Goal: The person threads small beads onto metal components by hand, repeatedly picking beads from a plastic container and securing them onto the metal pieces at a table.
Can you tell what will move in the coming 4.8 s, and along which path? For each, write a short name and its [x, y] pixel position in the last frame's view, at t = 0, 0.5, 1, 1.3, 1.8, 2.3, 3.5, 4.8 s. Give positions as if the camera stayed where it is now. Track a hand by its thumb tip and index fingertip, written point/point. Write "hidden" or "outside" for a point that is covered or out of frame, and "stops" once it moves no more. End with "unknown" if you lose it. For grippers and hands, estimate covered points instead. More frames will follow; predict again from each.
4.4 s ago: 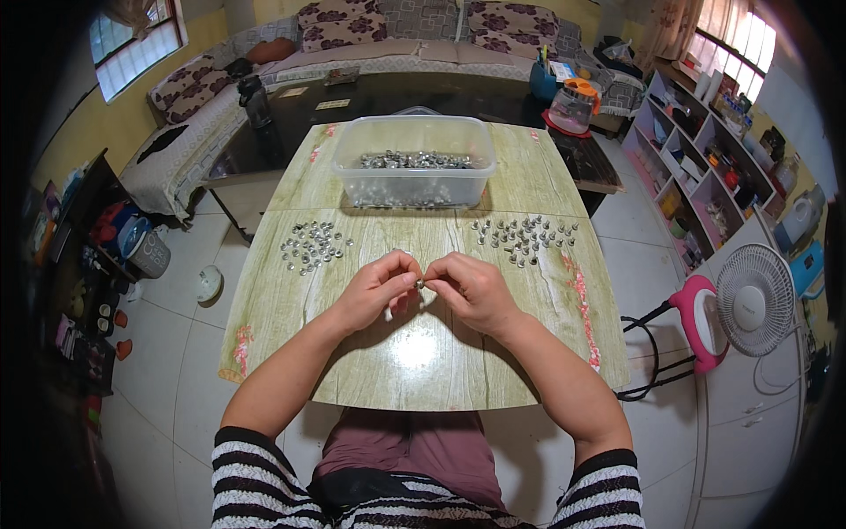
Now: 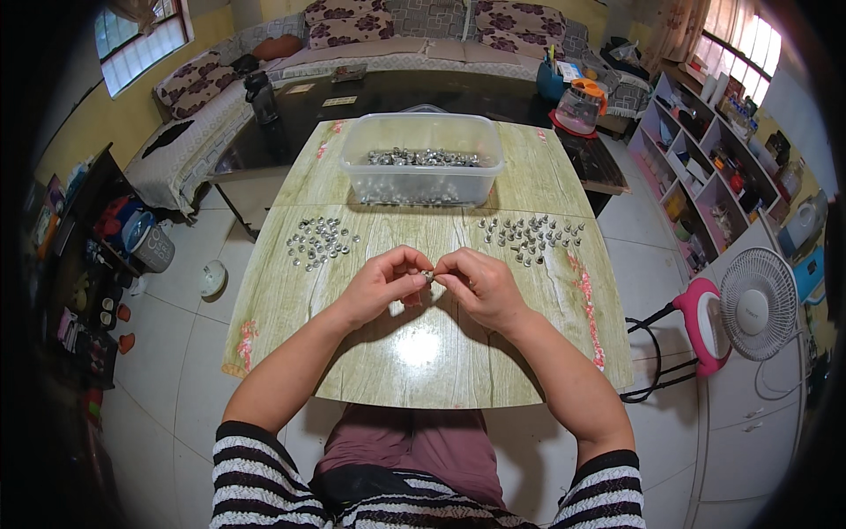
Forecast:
small silver nut: [428, 276] [428, 277] [427, 278] [427, 277] [425, 279] [427, 277] [344, 271] hidden
left hand: [425, 272]/[427, 274] [420, 263]/[425, 273] [420, 270]/[426, 275] [421, 267]/[427, 273] [421, 271]/[423, 276] [421, 270]/[423, 274] [339, 272]/[338, 262] [428, 267]/[427, 262]

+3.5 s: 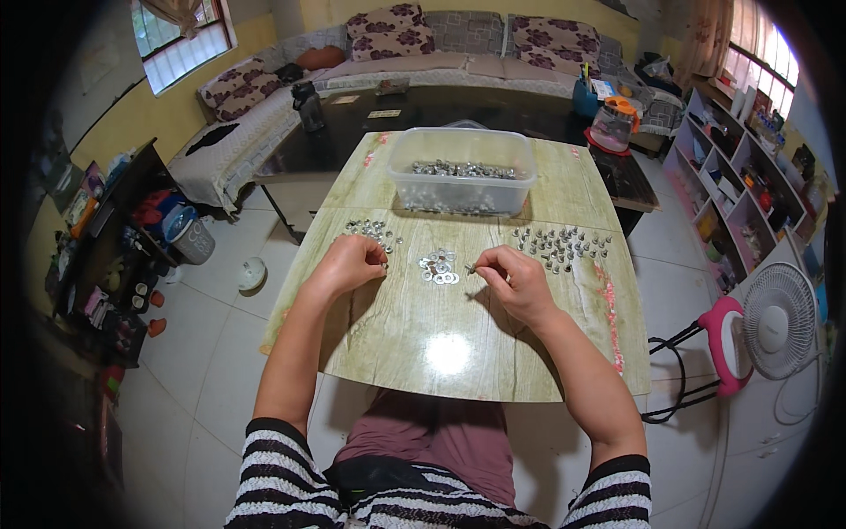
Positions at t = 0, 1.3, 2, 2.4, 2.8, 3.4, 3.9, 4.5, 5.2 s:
left hand: [381, 270]/[380, 261] [464, 269]/[464, 265] [467, 268]/[468, 267] [466, 260]/[462, 263] [470, 261]/[464, 262] [469, 260]/[469, 261] [473, 263]/[470, 255] [473, 266]/[472, 262] [470, 270]/[470, 265]

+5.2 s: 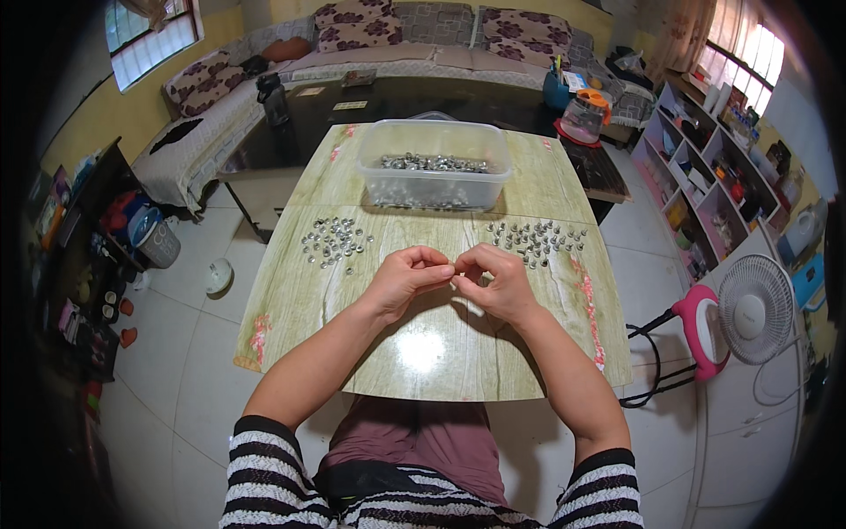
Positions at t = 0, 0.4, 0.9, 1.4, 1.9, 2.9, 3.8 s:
small metal bolt: [457, 274] [458, 271] [457, 267] [462, 261] [457, 270] [467, 256] [598, 230]
thin metal washer: hidden [457, 271] [446, 264] [428, 275] hidden hidden hidden
left hand: [446, 268]/[445, 262] [451, 269]/[449, 264] [439, 257]/[437, 252] [428, 280]/[423, 266] [443, 268]/[447, 264] [440, 254]/[448, 254] [446, 260]/[452, 263]
right hand: [460, 278]/[463, 269] [459, 277]/[464, 268] [463, 274]/[470, 265] [469, 269]/[476, 260] [458, 276]/[464, 264] [469, 259]/[469, 248] [596, 229]/[598, 225]

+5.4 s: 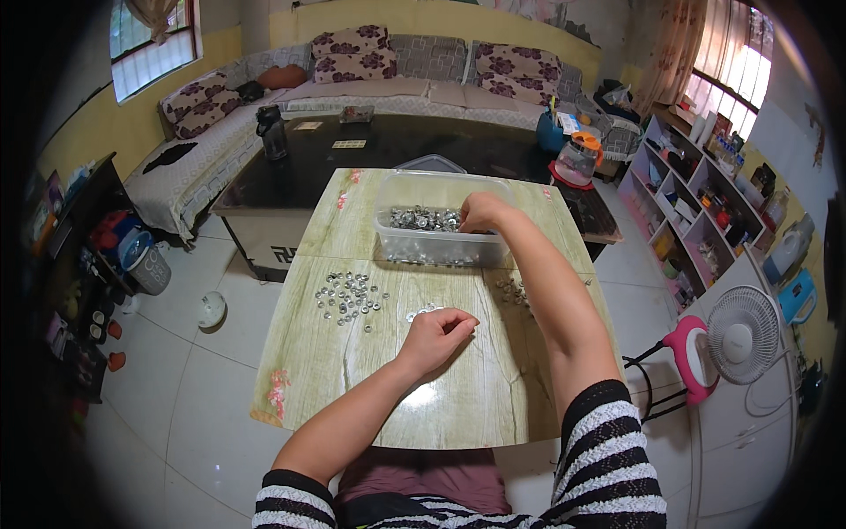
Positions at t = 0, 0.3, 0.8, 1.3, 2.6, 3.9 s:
small metal bolt with nut: hidden hidden hidden hidden [463, 258] [460, 308]
left hand: [472, 323]/[473, 324] [474, 325]/[474, 324] [475, 326]/[475, 326] [475, 327]/[475, 327] [461, 304]/[460, 287] [461, 317]/[465, 297]
right hand: [464, 231]/[464, 224] [465, 231]/[461, 228] [470, 233]/[464, 231] [465, 234]/[459, 231] [464, 242]/[467, 234] [468, 301]/[458, 307]

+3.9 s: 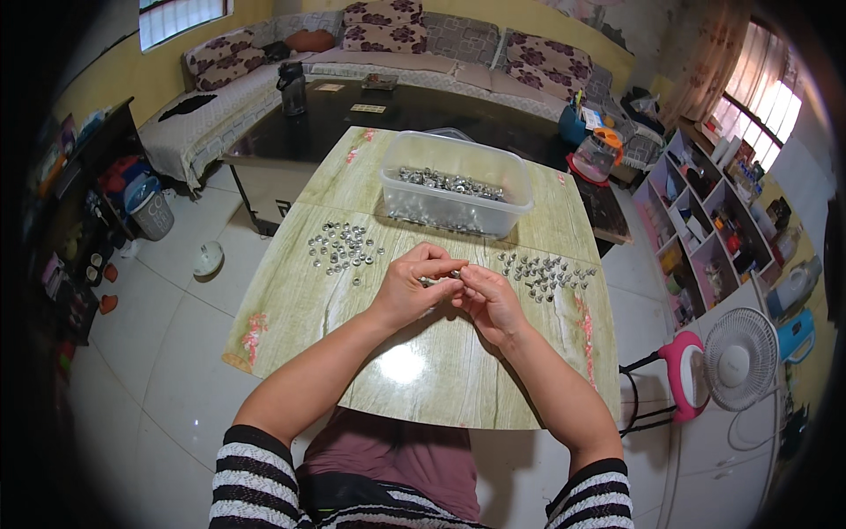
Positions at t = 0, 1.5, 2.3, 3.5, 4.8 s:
left hand: [456, 283]/[463, 262] [451, 271]/[450, 269] [440, 256]/[445, 281] stops
right hand: [465, 268]/[453, 273] [462, 267]/[461, 268] [450, 278]/[451, 269] stops

